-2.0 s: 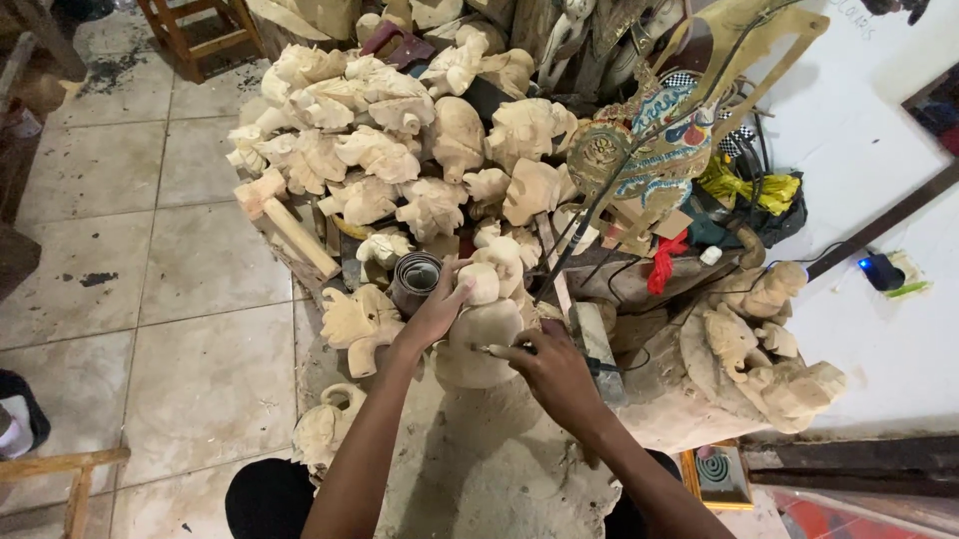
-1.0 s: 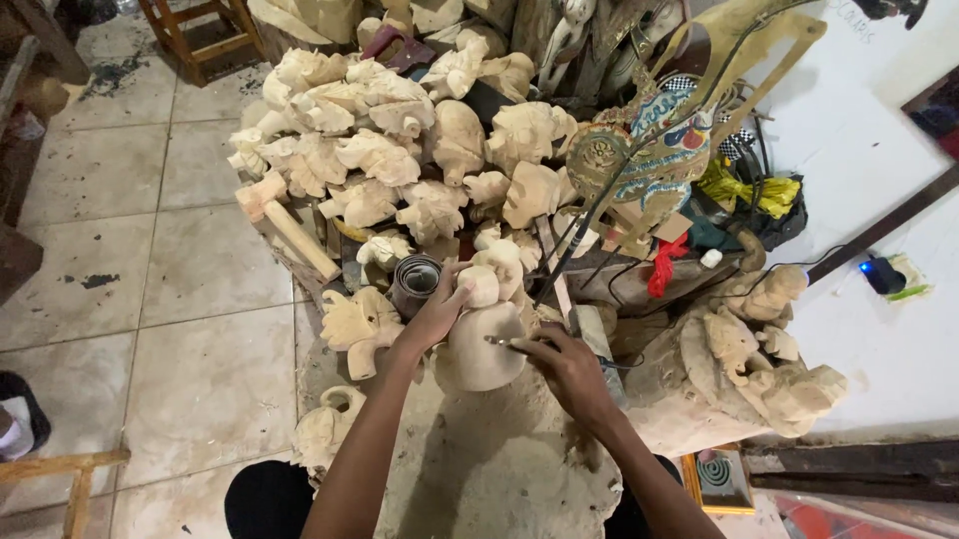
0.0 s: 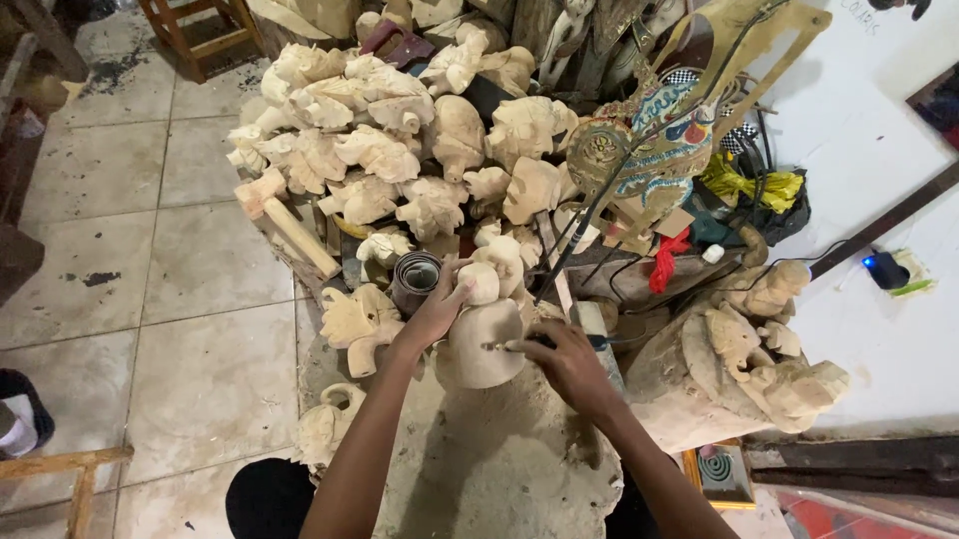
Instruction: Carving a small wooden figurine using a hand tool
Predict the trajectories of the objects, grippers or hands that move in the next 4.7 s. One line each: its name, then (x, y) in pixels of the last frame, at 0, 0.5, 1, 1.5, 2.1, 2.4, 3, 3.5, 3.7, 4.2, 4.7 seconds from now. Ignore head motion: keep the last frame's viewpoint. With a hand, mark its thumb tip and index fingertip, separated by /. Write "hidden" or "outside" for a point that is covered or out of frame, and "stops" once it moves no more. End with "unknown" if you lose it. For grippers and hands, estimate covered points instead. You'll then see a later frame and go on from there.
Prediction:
black corded rotary carving tool: (544, 343) (544, 320) (539, 353) (577, 310) (582, 307) (571, 322) (558, 328) (536, 305) stops
right hand: (522, 357)/(512, 353) (526, 330)/(511, 322) (516, 366)/(506, 365) (564, 311)/(566, 296) (572, 315)/(582, 285) (565, 343)/(570, 306) (554, 340)/(551, 313) (546, 316)/(540, 292) (548, 312)/(540, 290) stops

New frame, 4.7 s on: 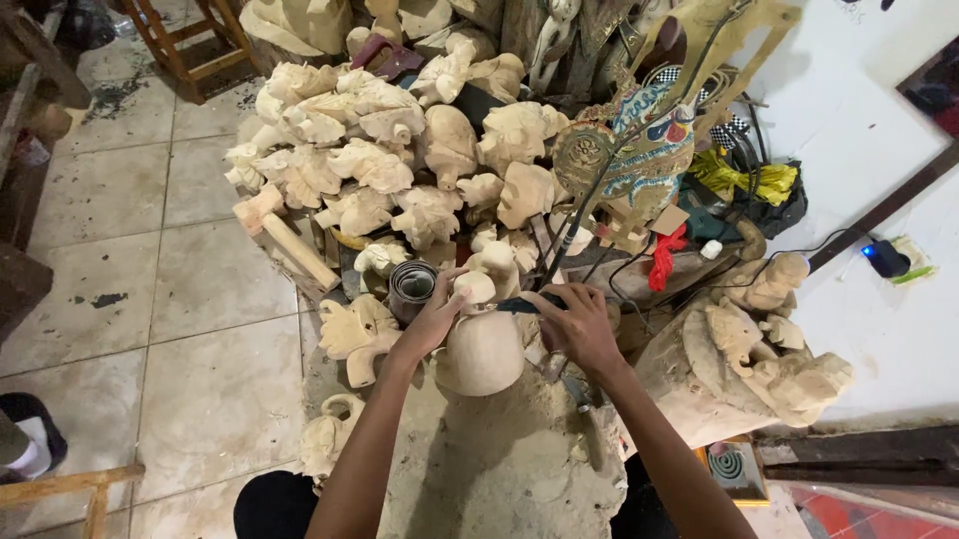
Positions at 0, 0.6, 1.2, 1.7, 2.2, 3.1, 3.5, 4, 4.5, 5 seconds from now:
left hand: (469, 286)/(471, 269) (466, 285)/(469, 268) (466, 285)/(471, 267) (466, 284)/(469, 268) (466, 285)/(469, 268) (463, 290)/(470, 268) (463, 284)/(468, 268) (464, 285)/(468, 270) (462, 284)/(466, 268) (503, 342)/(460, 264)

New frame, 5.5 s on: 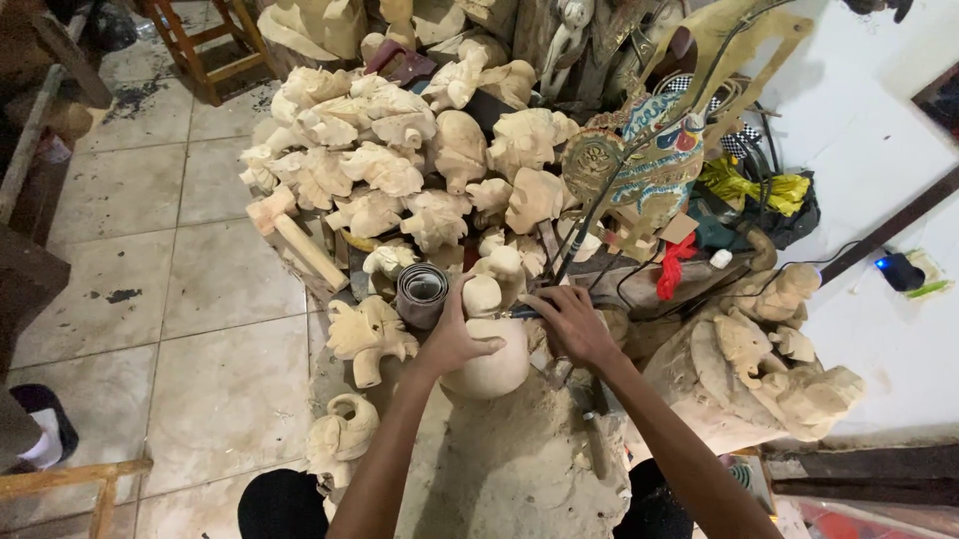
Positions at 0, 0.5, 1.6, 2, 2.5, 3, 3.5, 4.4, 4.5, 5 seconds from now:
black corded rotary carving tool: (533, 311) (529, 307) (531, 301) (537, 293) (535, 302) (534, 302) (536, 302) (603, 331) (602, 332) (592, 335)
right hand: (536, 315)/(523, 295) (529, 315)/(520, 299) (531, 308)/(516, 288) (530, 303)/(520, 279) (532, 308)/(525, 285) (529, 308)/(519, 289) (529, 308)/(519, 290) (589, 343)/(590, 303) (591, 343)/(593, 302) (589, 366)/(594, 314)

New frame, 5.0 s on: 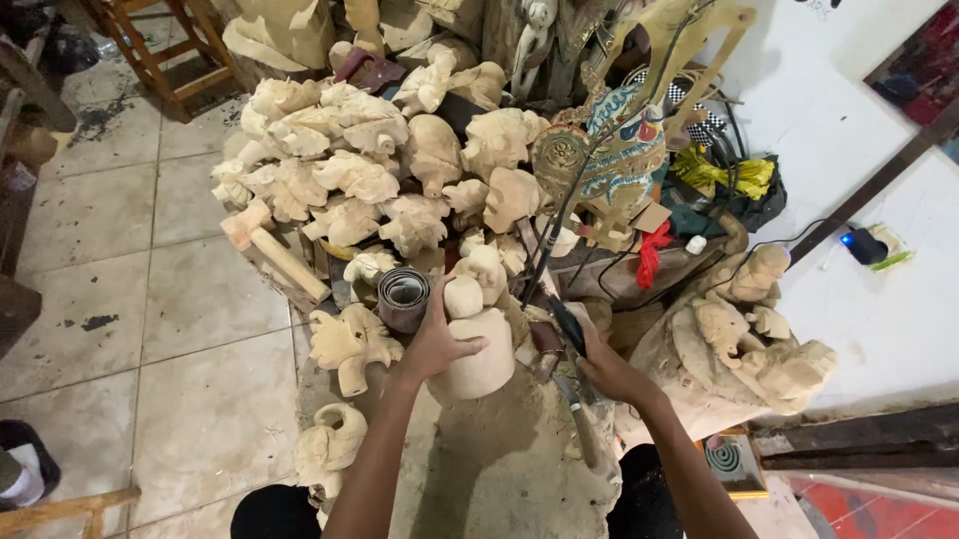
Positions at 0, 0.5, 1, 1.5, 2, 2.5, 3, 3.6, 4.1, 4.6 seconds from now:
black corded rotary carving tool: (568, 325) (560, 328) (538, 345) (552, 358) stops
small maroon sandpaper piece: (545, 338) (545, 338) (545, 338) (543, 329) (551, 329) (542, 346) (520, 383) hidden hidden hidden
left hand: (491, 343)/(453, 270) (490, 341)/(453, 271) (491, 343)/(454, 270) (490, 341)/(453, 271) (497, 355)/(465, 285) (516, 368)/(501, 316) (526, 349)/(498, 317) (513, 334)/(510, 333) stops
right hand: (572, 357)/(574, 306) (565, 365)/(563, 310) (563, 366)/(546, 328) (555, 326)/(557, 309) (543, 327)/(540, 313) (547, 346)/(545, 340) (512, 373)/(503, 355) (516, 379)/(505, 361) (516, 374)/(502, 366) (516, 376)/(508, 357)

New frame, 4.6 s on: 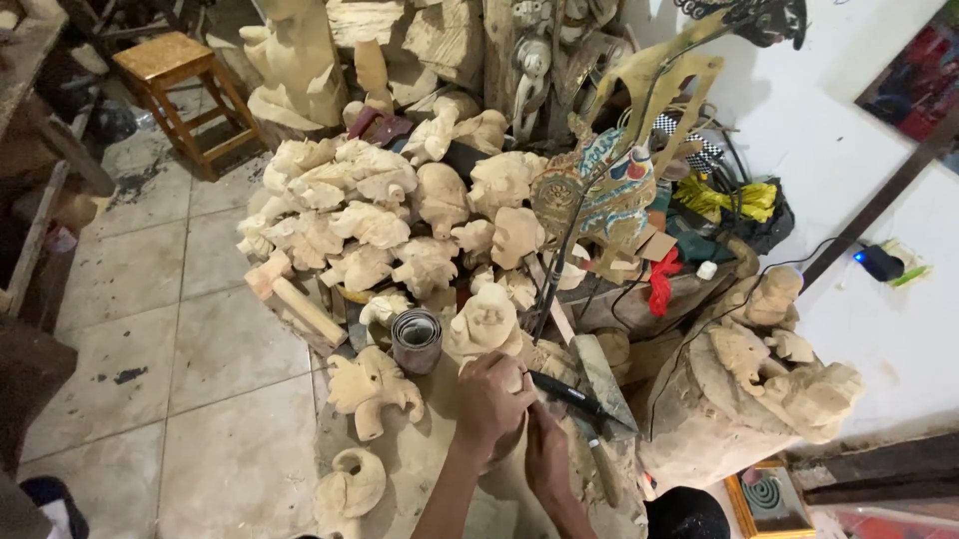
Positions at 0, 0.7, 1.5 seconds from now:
left hand: (522, 373)/(521, 373) (521, 374)/(518, 372) (498, 389)/(492, 377)
right hand: (531, 412)/(522, 393) (527, 423)/(524, 399) (520, 398)/(514, 373)

